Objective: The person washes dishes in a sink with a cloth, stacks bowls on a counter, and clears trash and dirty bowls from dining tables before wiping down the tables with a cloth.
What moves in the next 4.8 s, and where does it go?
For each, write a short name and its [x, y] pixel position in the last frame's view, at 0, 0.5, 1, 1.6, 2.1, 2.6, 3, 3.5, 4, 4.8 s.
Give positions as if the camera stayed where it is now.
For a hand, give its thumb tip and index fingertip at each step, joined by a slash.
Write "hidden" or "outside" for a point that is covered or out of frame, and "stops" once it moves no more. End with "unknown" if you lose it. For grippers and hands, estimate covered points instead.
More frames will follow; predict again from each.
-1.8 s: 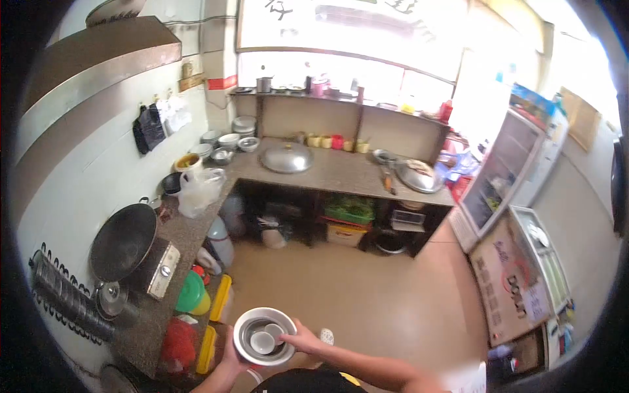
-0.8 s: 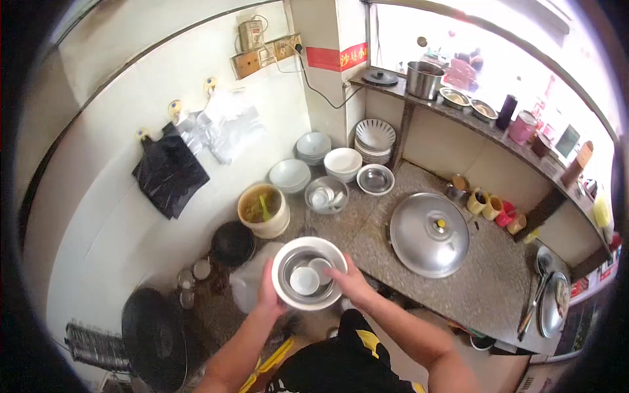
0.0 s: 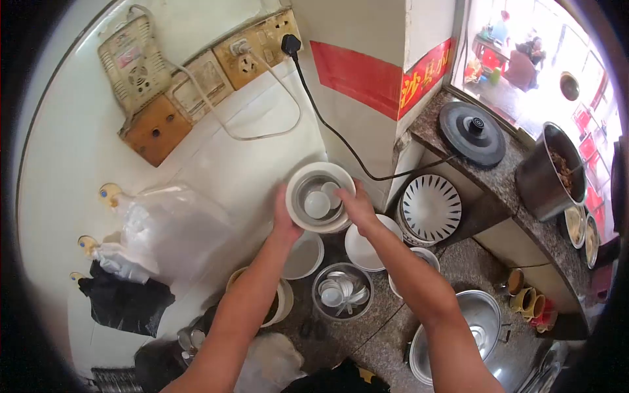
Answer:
steel bowl holding small white dishes: [320, 198] [326, 197] [325, 192] [326, 194] [407, 273] [418, 281] [418, 281] [418, 281] hidden hidden
left hand: [282, 184]/[307, 180] [289, 186]/[308, 180] [290, 184]/[306, 181] [301, 191]/[308, 193] [267, 339]/[266, 330] outside outside unknown
right hand: [337, 190]/[349, 180] [342, 190]/[353, 187] [350, 195]/[359, 190] [339, 186]/[346, 188] [419, 280]/[425, 272] [419, 337]/[426, 330] outside outside unknown

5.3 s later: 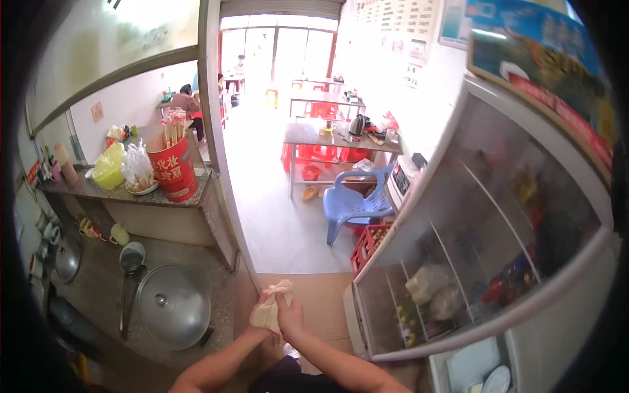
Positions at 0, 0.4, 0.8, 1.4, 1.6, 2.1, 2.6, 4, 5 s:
beige rag: [272, 307] [171, 278] hidden hidden hidden hidden hidden hidden hidden
left hand: [268, 294]/[273, 286] [163, 272]/[171, 257] [231, 274]/[220, 277] [258, 204]/[251, 212] [247, 169]/[241, 173] [239, 127]/[238, 130] [218, 141]/[217, 143] [271, 86]/[270, 88] [293, 79]/[294, 79]
right hand: [273, 296]/[278, 291] [227, 286]/[215, 274] [343, 113]/[309, 115] [250, 125]/[241, 125] [279, 161]/[278, 161] [266, 146]/[268, 149] [265, 116]/[267, 118] [285, 93]/[286, 95] [312, 79]/[313, 80]

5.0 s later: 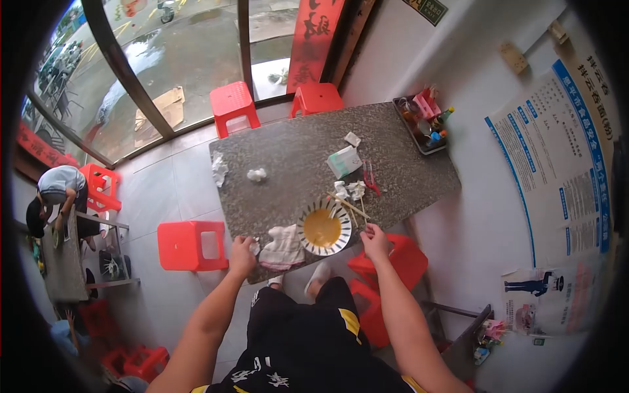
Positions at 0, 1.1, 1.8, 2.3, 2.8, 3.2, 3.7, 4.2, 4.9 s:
bunch of used tissues and chopsticks: [350, 195] [350, 188] [372, 177] [358, 188] [351, 184] [352, 187] [362, 158] [357, 189] [352, 185]
crumpled white tissue: [219, 170] [284, 173] [319, 175] hidden hidden hidden hidden hidden hidden
balled-up white tissue: [257, 175] [294, 181] [326, 182] hidden hidden hidden hidden hidden hidden
left hand: [250, 253]/[254, 244] [292, 181]/[292, 175] [327, 183]/[325, 177] [339, 190]/[340, 185] [348, 187]/[341, 182] [342, 186]/[337, 183] [323, 190]/[320, 186] [348, 200]/[347, 199] [353, 188]/[357, 186]
right hand: [361, 232]/[367, 226] [345, 199]/[357, 179] [376, 179]/[381, 173] [365, 191]/[367, 182] [352, 193]/[358, 181] [361, 189]/[363, 184] [371, 157]/[369, 153] [368, 187]/[366, 184] [355, 190]/[361, 186]

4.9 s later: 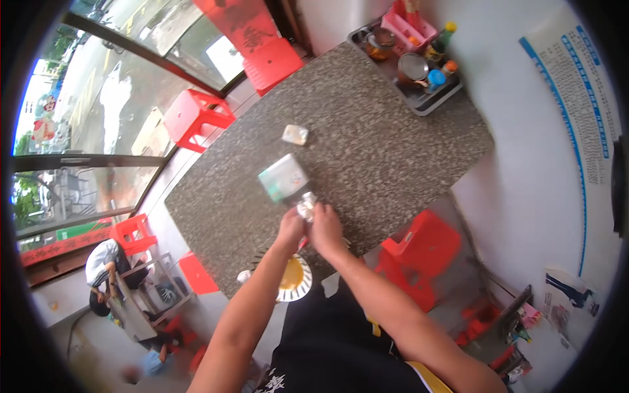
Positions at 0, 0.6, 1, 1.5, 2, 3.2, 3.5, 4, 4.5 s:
white and pink wiping cloth: [244, 277] [244, 277] [244, 277] [244, 277] [244, 277] [244, 277] [244, 277] [244, 277] [254, 286]
green and white tissue pack: [283, 178] [287, 176] [284, 178] [286, 179] [472, 118] stops
bunch of used tissues and chopsticks: [308, 207] [333, 194] [322, 209] [338, 206] [426, 211] [433, 164] [407, 163] [354, 167] [381, 270]
folded stained napkin: [295, 135] [295, 135] [295, 135] [295, 135] [295, 135] [399, 162] [391, 172] hidden hidden
red chopstick wrapper: [303, 242] [314, 243] [322, 244] [332, 245] [405, 259] [413, 216] [388, 210] [379, 214] hidden
left hand: [306, 215]/[313, 209] [281, 193]/[273, 171] [277, 203]/[267, 179] [294, 200]/[277, 175] [411, 127]/[409, 101] [398, 162]/[393, 157] [384, 184]/[379, 169] [265, 303]/[258, 299] [259, 290]/[247, 277]
right hand: [308, 221]/[316, 211] [330, 205]/[335, 197] [322, 217]/[329, 211] [332, 219]/[337, 209] [411, 215]/[412, 209] [422, 164]/[421, 156] [392, 166]/[392, 156] [337, 178]/[337, 166] [374, 262]/[371, 254]

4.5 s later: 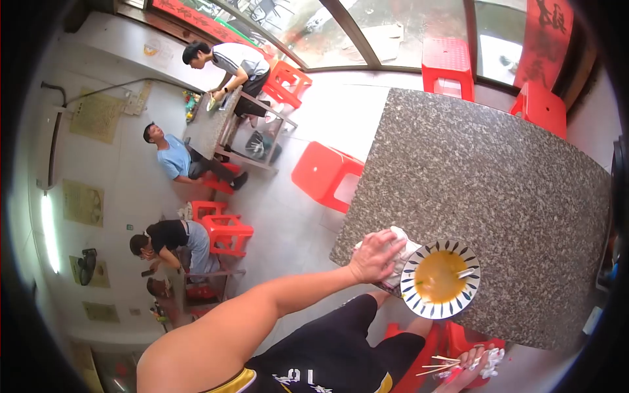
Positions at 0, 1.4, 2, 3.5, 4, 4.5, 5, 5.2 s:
black-striped soup bowl: [440, 280] [440, 280] [440, 280] [445, 280] [430, 290] [411, 299] [380, 325] [378, 330]
white and pink wiping cloth: [395, 255] hidden hidden [539, 280] [607, 211] [602, 183] [577, 144] [535, 196]
left hand: [391, 264]/[404, 242] [438, 273]/[449, 254] [395, 248]/[403, 230] [421, 306]/[432, 280] [411, 319]/[415, 289] [397, 329]/[398, 308] [366, 348]/[369, 324] [362, 352]/[366, 329]
right hand: [489, 351]/[492, 341] [508, 263]/[504, 273] [488, 273]/[489, 271] [533, 294]/[544, 278] [599, 214]/[609, 206] [595, 197]/[599, 183] [580, 161]/[579, 145] [545, 210]/[537, 200]

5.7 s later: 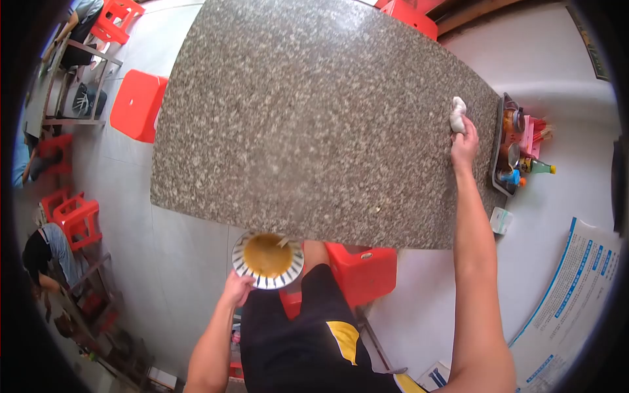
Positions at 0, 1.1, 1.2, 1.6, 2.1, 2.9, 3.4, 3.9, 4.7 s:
black-striped soup bowl: [267, 258] [259, 244] [247, 246] [234, 247] [180, 242] [140, 161] [134, 105] [121, 83] [180, 34]
white and pink wiping cloth: [458, 116] [350, 181] [253, 218] [452, 203] [139, 210] [223, 25] [276, 60] [147, 171] [259, 93]
left hand: [254, 279]/[253, 261] [245, 268]/[243, 248] [242, 268]/[241, 248] [225, 273]/[223, 253] [186, 269]/[180, 249] [141, 190]/[142, 174] [124, 135]/[128, 119] [105, 119]/[115, 97] [159, 69]/[177, 49]
right hand: [460, 136]/[460, 119] [356, 209]/[357, 192] [280, 241]/[270, 226] [450, 201]/[460, 195] [161, 213]/[146, 203] [231, 42]/[224, 27] [295, 57]/[316, 33] [161, 184]/[155, 158] [286, 109]/[285, 88]

